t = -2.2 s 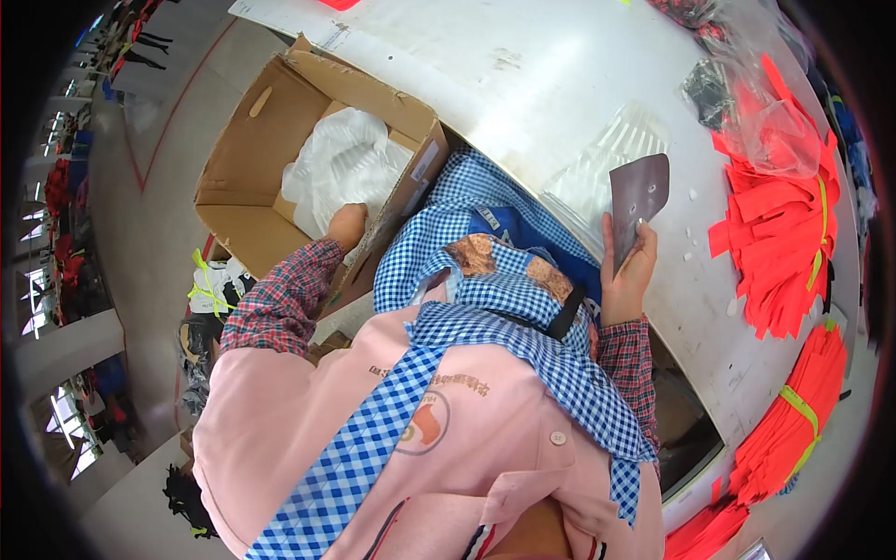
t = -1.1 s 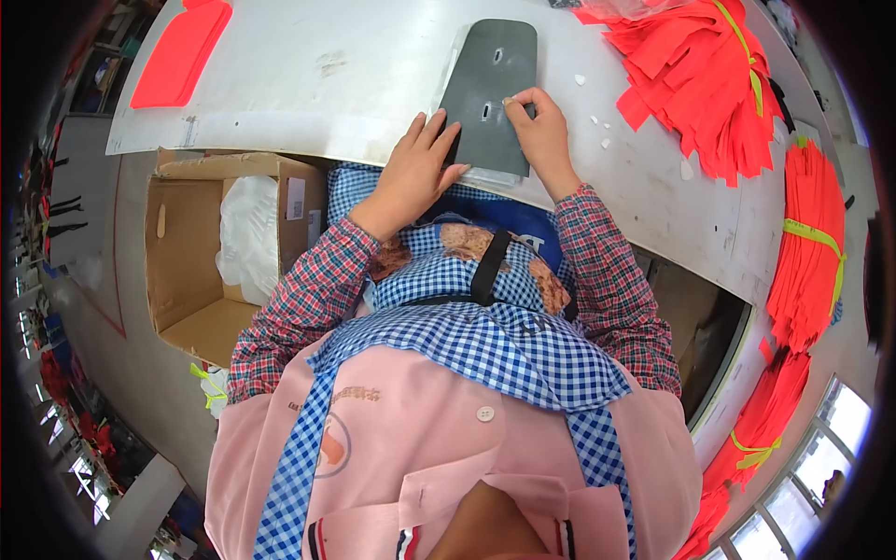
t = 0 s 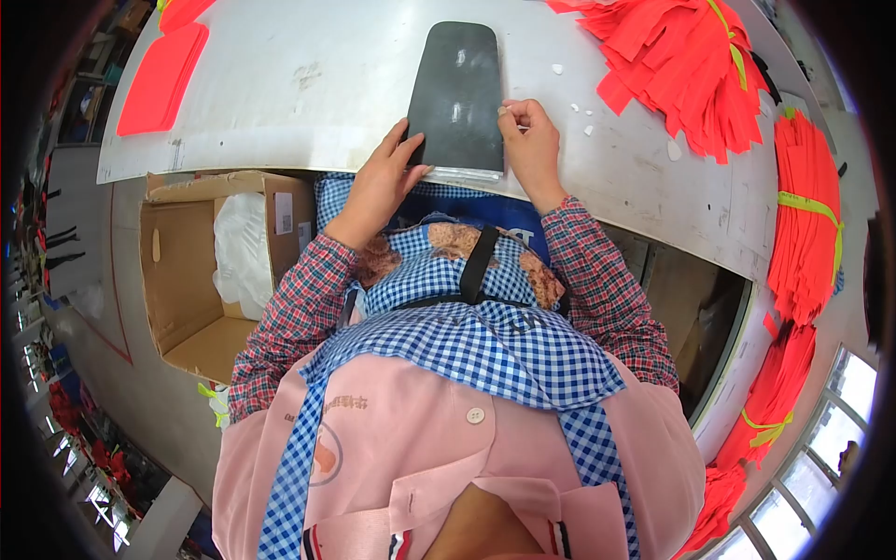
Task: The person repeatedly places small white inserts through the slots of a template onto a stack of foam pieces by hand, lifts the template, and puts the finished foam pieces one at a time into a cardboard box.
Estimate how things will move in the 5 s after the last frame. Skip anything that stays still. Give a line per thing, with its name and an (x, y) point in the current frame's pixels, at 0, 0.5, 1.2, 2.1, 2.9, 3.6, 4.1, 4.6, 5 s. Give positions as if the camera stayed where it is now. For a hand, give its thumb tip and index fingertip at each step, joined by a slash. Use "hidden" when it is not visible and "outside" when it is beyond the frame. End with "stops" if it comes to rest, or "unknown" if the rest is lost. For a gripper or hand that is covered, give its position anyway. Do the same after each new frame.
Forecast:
small white chalk piece: (501, 111) (504, 117) (504, 120) (460, 105) (454, 116) (462, 64) (463, 62) (483, 73) (473, 77)
left hand: (427, 170)/(420, 137) (427, 140)/(414, 111) (450, 102)/(444, 70) (442, 101)/(446, 73) stops
right hand: (503, 112)/(507, 113) (506, 118)/(509, 119) (506, 122)/(509, 126) (462, 106)/(469, 110) (454, 114)/(468, 119) (459, 55)/(471, 63) (457, 52)/(471, 62) (484, 75)/(491, 77) (475, 77)/(483, 79)

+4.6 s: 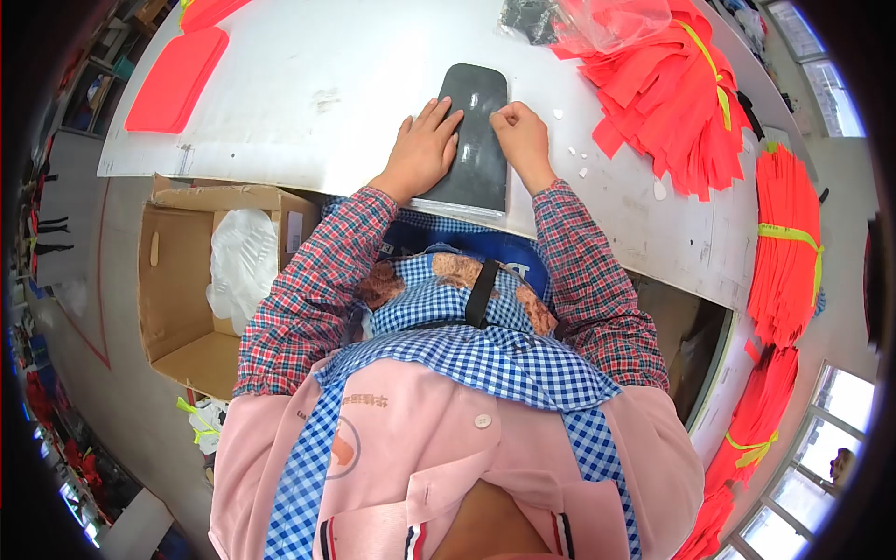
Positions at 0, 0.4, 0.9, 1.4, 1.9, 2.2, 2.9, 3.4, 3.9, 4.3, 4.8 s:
dark slotted template: (472, 137) (471, 132) (542, 118) (500, 156) (508, 159) (500, 163) (498, 166) (488, 170) (490, 171) (487, 169) (483, 162)
small white chalk piece: (493, 115) (486, 118) (558, 118) (515, 166) (525, 163) (519, 168) (516, 172) (514, 171) hidden hidden hidden
translucent white foam piece: hidden hidden (474, 144) (467, 140) (459, 132) (458, 125) (394, 61) (167, 219) (255, 265) (251, 268) (241, 261)
left hand: (451, 139)/(458, 113) (448, 136)/(459, 110) (458, 170)/(453, 148) (450, 157)/(453, 153) (456, 160)/(452, 152) (465, 200)/(460, 173) (331, 70)/(335, 71) (164, 276)/(156, 266) (279, 290)/(277, 288) (272, 289)/(270, 283) (250, 153)/(250, 142)
right hand: (493, 116)/(499, 119) (488, 119)/(494, 121) (560, 119)/(555, 122) (518, 166)/(508, 164) (530, 165)/(519, 159) (524, 169)/(512, 165) (519, 174)/(514, 175) (515, 172)/(506, 170) (506, 204)/(512, 172) (504, 204)/(518, 167) (509, 165)/(497, 159)

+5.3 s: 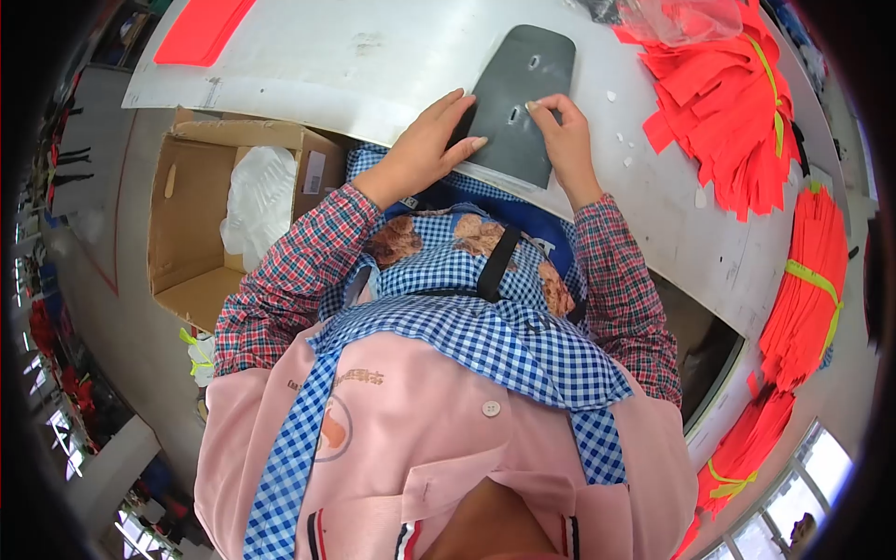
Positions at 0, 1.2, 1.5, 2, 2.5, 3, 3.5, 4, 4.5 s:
small white chalk piece: (528, 105) (554, 118) (555, 115) (552, 114) (527, 115) (508, 112) (507, 116) (522, 89) (524, 67)
left hand: (478, 141)/(471, 98) (482, 151)/(480, 105) (503, 116)/(496, 73) (504, 119)/(496, 79) (495, 113)/(499, 83) stops
right hand: (530, 107)/(533, 112) (554, 119)/(558, 121) (555, 118)/(557, 121) (553, 117)/(557, 120) (531, 117)/(533, 121) (512, 111)/(520, 115) (508, 111)/(517, 116) (523, 88)/(526, 95) (525, 60)/(533, 67)

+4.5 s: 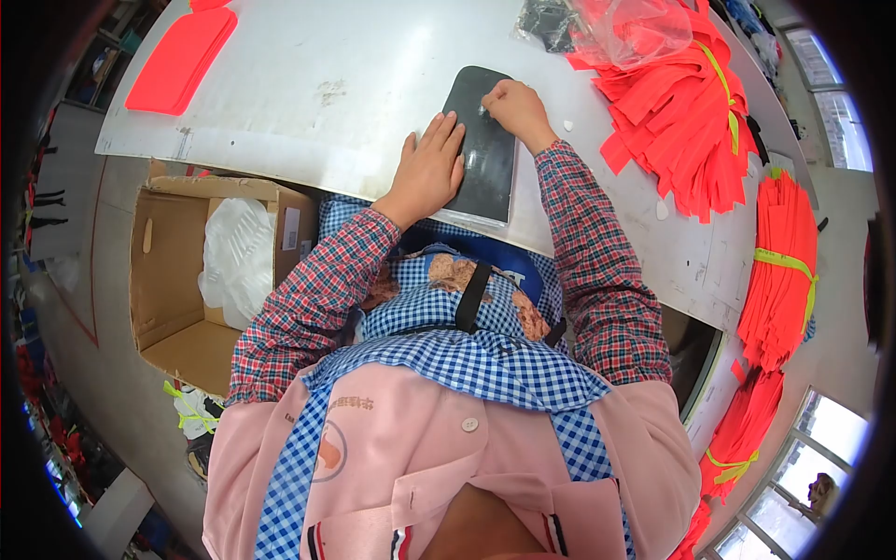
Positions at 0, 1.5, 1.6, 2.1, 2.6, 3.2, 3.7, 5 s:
dark slotted template: (483, 143) (483, 143) (483, 143) (483, 143) (483, 143) (483, 143) (483, 143) (526, 125)
small white chalk piece: (483, 106) hidden hidden hidden (538, 168) (521, 167) (507, 163) (525, 141)
left hand: (457, 158)/(460, 127) (492, 180)/(503, 158) (537, 211)/(548, 193) (651, 292)/(648, 280) unknown
right hand: (484, 99)/(491, 105) (503, 139)/(502, 142) (516, 142)/(513, 145) (546, 158)/(544, 163) (539, 166)/(538, 174) (523, 164)/(523, 167) (506, 164)/(510, 164) (526, 141)/(528, 148)

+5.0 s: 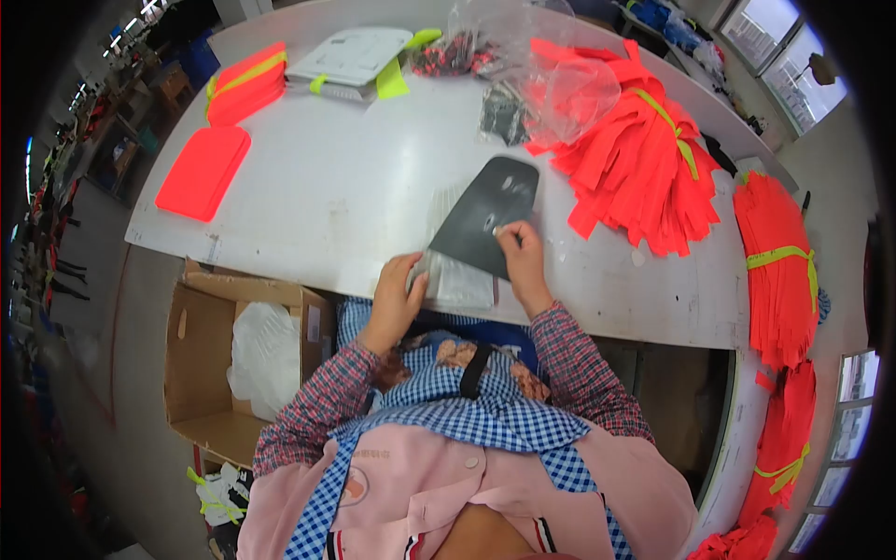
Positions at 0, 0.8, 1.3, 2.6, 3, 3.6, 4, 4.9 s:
dark slotted template: (489, 217) (460, 253) (490, 247) (465, 261) (470, 258) (474, 255) (450, 242) (456, 241)
small white chalk piece: (496, 231) (481, 266) (508, 259) (490, 270) (495, 269) (498, 262) (467, 255) (489, 260)
translucent white foam piece: (454, 269) (437, 248) (453, 244) (196, 320) (267, 349) (273, 343) stops
left hand: (424, 278)/(419, 255) (438, 262)/(439, 257) (445, 273)/(439, 256) (233, 360)/(227, 353) (291, 372)/(287, 370) (245, 304)/(243, 297) (428, 278)/(419, 244) (437, 291)/(429, 257)
right hand: (497, 231)/(500, 236) (484, 266)/(480, 266) (511, 261)/(510, 261) (495, 269)/(491, 270) (496, 270)/(492, 265) (501, 261)/(500, 263) (469, 255)/(474, 255) (490, 262)/(494, 264)

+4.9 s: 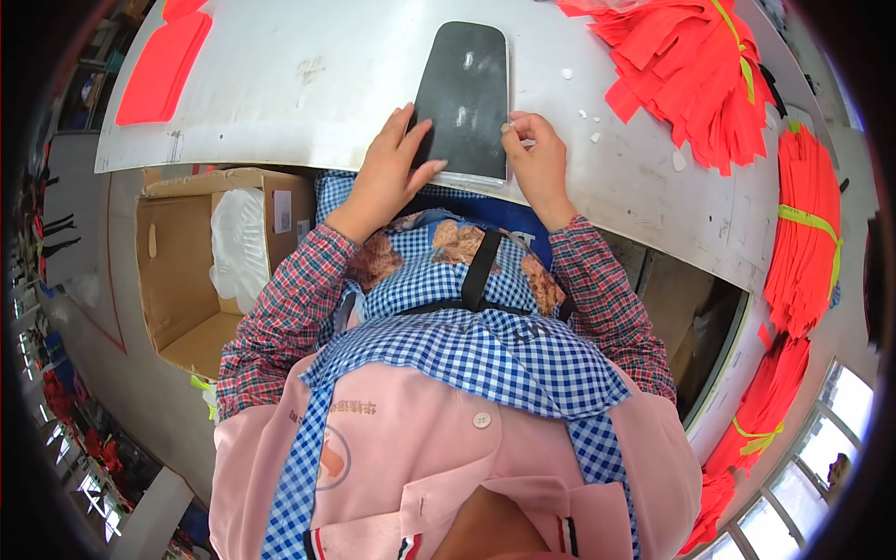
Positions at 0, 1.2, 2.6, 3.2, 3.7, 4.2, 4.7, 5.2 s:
dark slotted template: (463, 101) (460, 97) (460, 97) (460, 97) (460, 97) (460, 97) (467, 99) (540, 84)
small white chalk piece: (505, 127) (466, 113) (463, 119) (475, 60) (472, 64) (498, 81) (476, 106) (564, 91)
left hand: (435, 162)/(426, 119) (444, 122)/(441, 88) stops
right hand: (507, 130)/(512, 132) (470, 116)/(479, 120) (467, 116)/(476, 121) (474, 51)/(483, 56) (473, 59)/(484, 64) (498, 80)/(509, 80) (476, 108)/(482, 112) (569, 90)/(560, 92)

